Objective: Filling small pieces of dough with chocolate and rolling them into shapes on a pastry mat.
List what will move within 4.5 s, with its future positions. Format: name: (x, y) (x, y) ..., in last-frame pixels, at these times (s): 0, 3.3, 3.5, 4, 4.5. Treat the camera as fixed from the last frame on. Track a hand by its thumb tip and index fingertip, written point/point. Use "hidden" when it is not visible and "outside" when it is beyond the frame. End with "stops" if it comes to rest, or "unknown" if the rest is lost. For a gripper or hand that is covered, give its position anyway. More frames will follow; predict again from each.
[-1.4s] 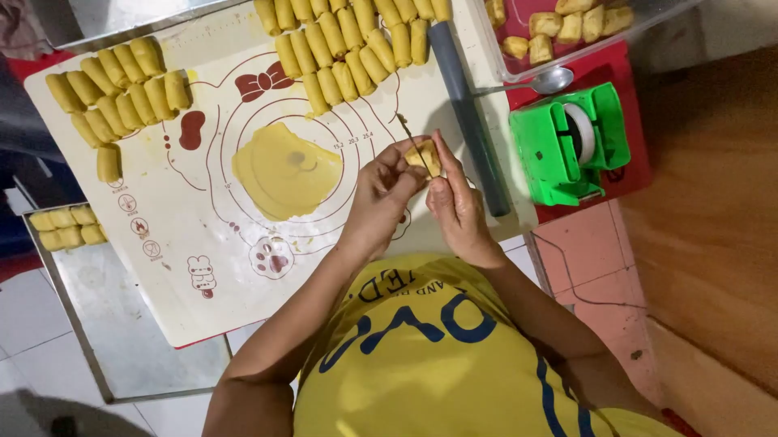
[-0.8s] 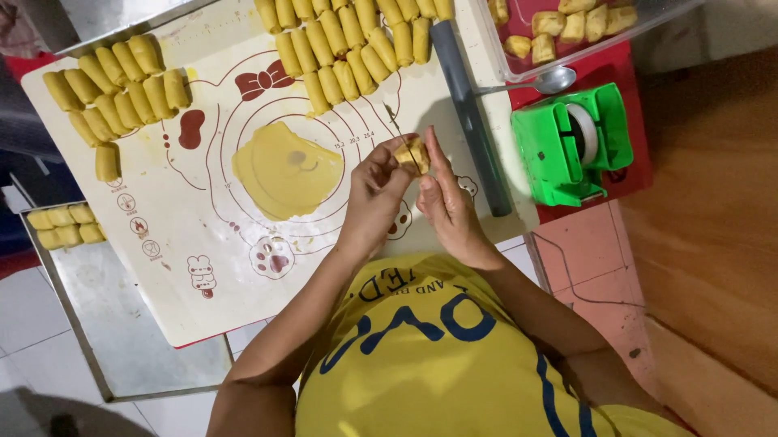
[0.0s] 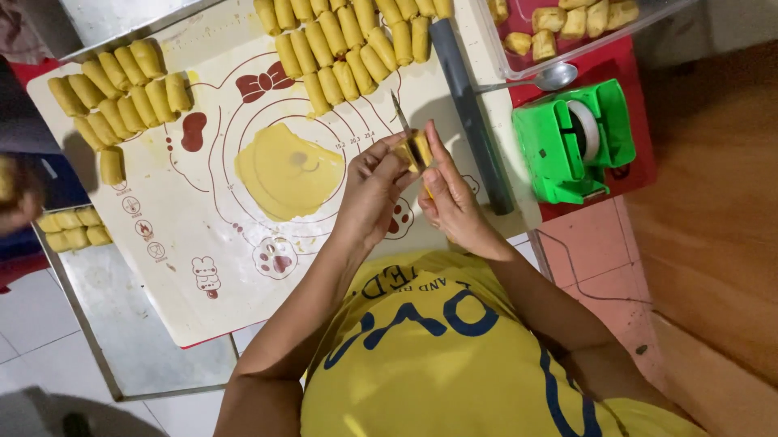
yellow-handled knife: (413, 148) (437, 131) stops
split banana piece: (413, 152) outside outside stops
left hand: (409, 159)/(415, 134) outside outside outside outside
right hand: (432, 172)/(432, 126) outside outside outside outside

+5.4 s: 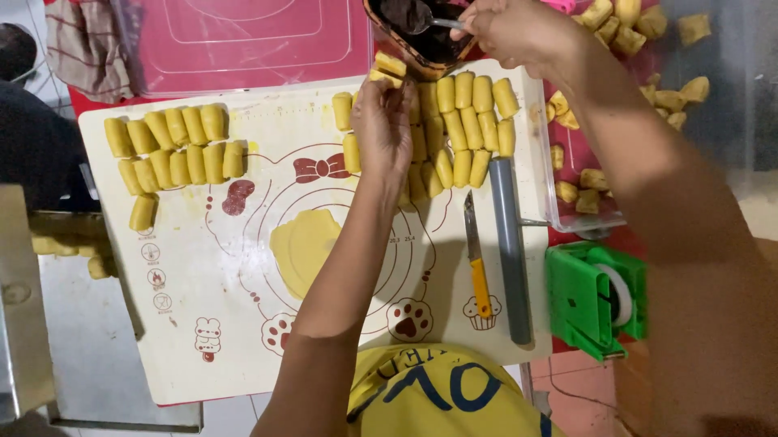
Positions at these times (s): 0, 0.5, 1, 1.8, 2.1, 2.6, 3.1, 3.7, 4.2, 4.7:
split banana piece: (388, 70) (381, 100) (392, 143) (383, 187) (380, 202) (372, 221) (374, 215) (371, 216) (374, 220) (378, 212)
metal fork: (452, 24) (485, 63) (468, 146) (465, 202) (466, 220) (469, 232) (467, 228) (459, 228) (455, 219) (454, 217)
left hand: (387, 81)/(383, 87) (380, 111)/(379, 98) (386, 149)/(393, 127) (377, 193)/(392, 171) (367, 208)/(390, 183) (362, 222)/(385, 200) (363, 224)/(388, 188) (363, 218)/(386, 195) (366, 219)/(396, 200) (368, 214)/(394, 192)
right hand: (470, 13)/(459, 38) (509, 80)/(497, 96) (496, 164)/(483, 154) (505, 226)/(485, 209) (506, 246)/(487, 228) (517, 253)/(491, 236) (517, 249)/(487, 234) (497, 243)/(484, 230) (495, 241)/(489, 230) (494, 244)/(491, 230)

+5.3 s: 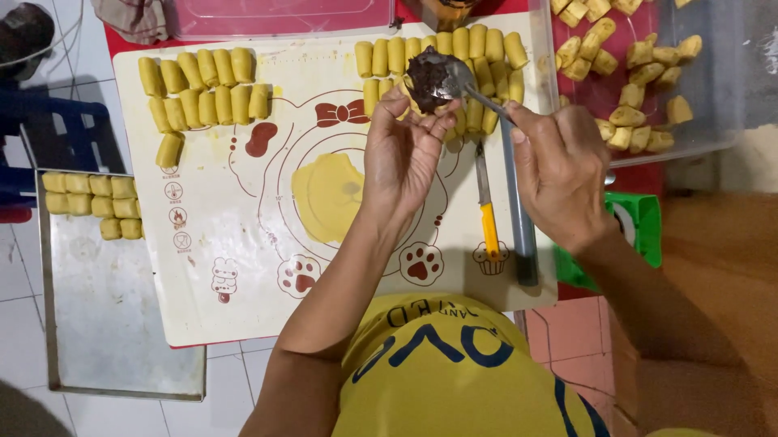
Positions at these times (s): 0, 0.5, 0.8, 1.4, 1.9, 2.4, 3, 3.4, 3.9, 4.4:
left hand: (411, 96)/(411, 88) (410, 96)/(410, 85) (408, 92)/(411, 92) (436, 117)/(422, 84) (436, 116)/(422, 83) (446, 117)/(425, 87) (432, 118)/(420, 83) (429, 114)/(422, 89) (424, 117)/(421, 96) (424, 120)/(421, 92)
right hand: (518, 127)/(513, 108) (522, 127)/(514, 108) (523, 126)/(515, 109) (520, 128)/(507, 110) (517, 132)/(503, 115) (517, 134)/(502, 116) (517, 135)/(500, 118) (513, 135)/(505, 120) (513, 136)/(500, 128) (513, 134)/(500, 127)

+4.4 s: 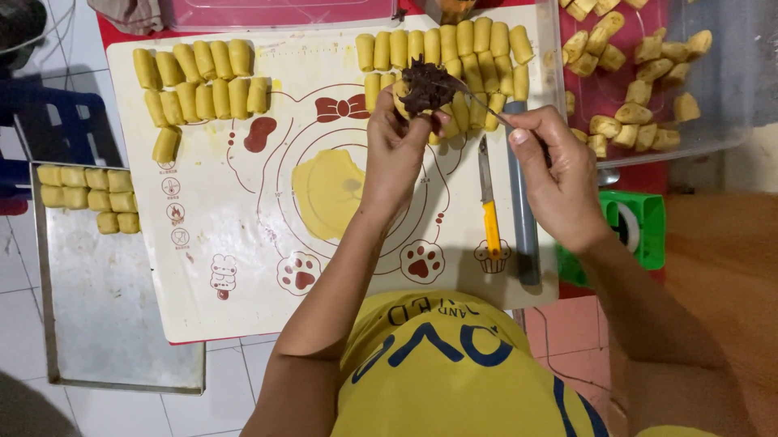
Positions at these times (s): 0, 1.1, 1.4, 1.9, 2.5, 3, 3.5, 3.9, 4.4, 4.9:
split banana piece: (407, 96) (406, 100) (406, 97) (405, 110) (411, 113) (402, 118) (393, 124) stops
metal fork: (489, 109) (483, 122) (488, 117) (487, 120) (492, 122) (480, 128) stops
left hand: (428, 118)/(425, 89) (402, 116)/(412, 90) (404, 111)/(401, 87) (398, 124)/(393, 98) (399, 110)/(398, 100) (390, 129)/(382, 104) (387, 135)/(376, 118) (386, 135)/(374, 117) (390, 129)/(381, 112) (385, 132)/(375, 117)
right hand: (520, 134)/(507, 126) (513, 141)/(501, 126) (520, 141)/(508, 124) (521, 142)/(511, 129) (524, 145)/(516, 128) (510, 150)/(504, 136) (508, 158)/(500, 143) (508, 159)/(500, 141) (513, 156)/(504, 138) (509, 160)/(499, 145)

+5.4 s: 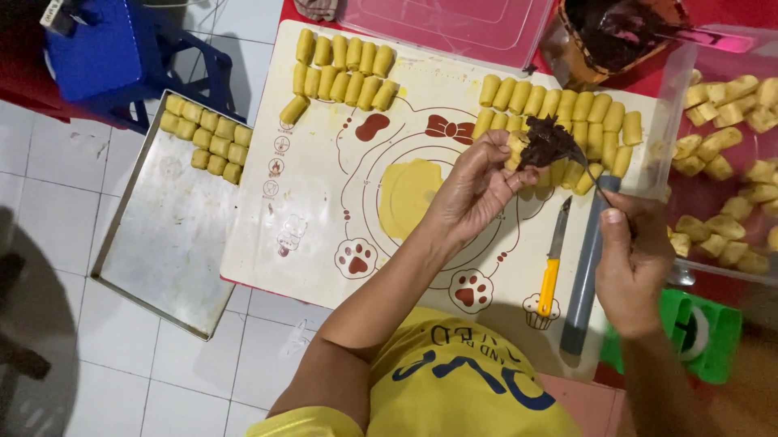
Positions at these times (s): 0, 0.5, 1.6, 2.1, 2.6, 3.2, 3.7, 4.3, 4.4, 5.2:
split banana piece: (519, 149) (519, 149) (509, 144) (511, 140) (439, 202) (404, 207) (409, 202) stops
metal fork: (594, 181) (594, 180) (579, 177) (582, 178) (491, 225) (442, 225) (441, 215) (443, 221) (441, 222) (452, 234)
left hand: (510, 156)/(504, 143) (510, 154)/(505, 141) (495, 135)/(508, 138) (501, 134)/(519, 135) (431, 201)/(433, 200) (393, 205)/(394, 206) (399, 200)/(398, 199) (422, 219)/(398, 192) (419, 220)/(396, 193) (454, 236)/(469, 247)
right hand: (615, 214)/(612, 204) (615, 212)/(611, 204) (608, 203)/(595, 187) (605, 203)/(593, 190) (508, 244)/(498, 235) (454, 239)/(446, 232) (454, 227)/(447, 221) (454, 234)/(449, 228) (451, 235)/(447, 229) (487, 243)/(486, 237)

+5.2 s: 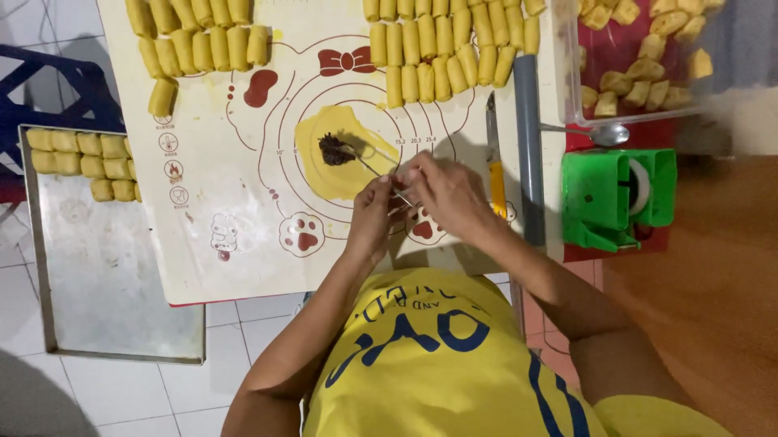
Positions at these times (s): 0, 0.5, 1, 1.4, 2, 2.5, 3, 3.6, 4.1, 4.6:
metal fork: (381, 176) (372, 168) (370, 173) (372, 172) (369, 169) (364, 167) (366, 161) (364, 160) (363, 161) (354, 152)
pink spatula: hidden hidden outside (447, 213) (376, 173) (382, 175) (368, 178) (375, 168) (372, 175) (375, 179)
left hand: (385, 177)/(405, 182) (382, 173)/(401, 175) (381, 173)/(399, 176) (386, 174)/(398, 183) (384, 164)/(394, 177) (380, 163)/(390, 176) (383, 157)/(395, 169) (379, 157)/(392, 169) (380, 158)/(391, 169) (382, 162)/(393, 169)

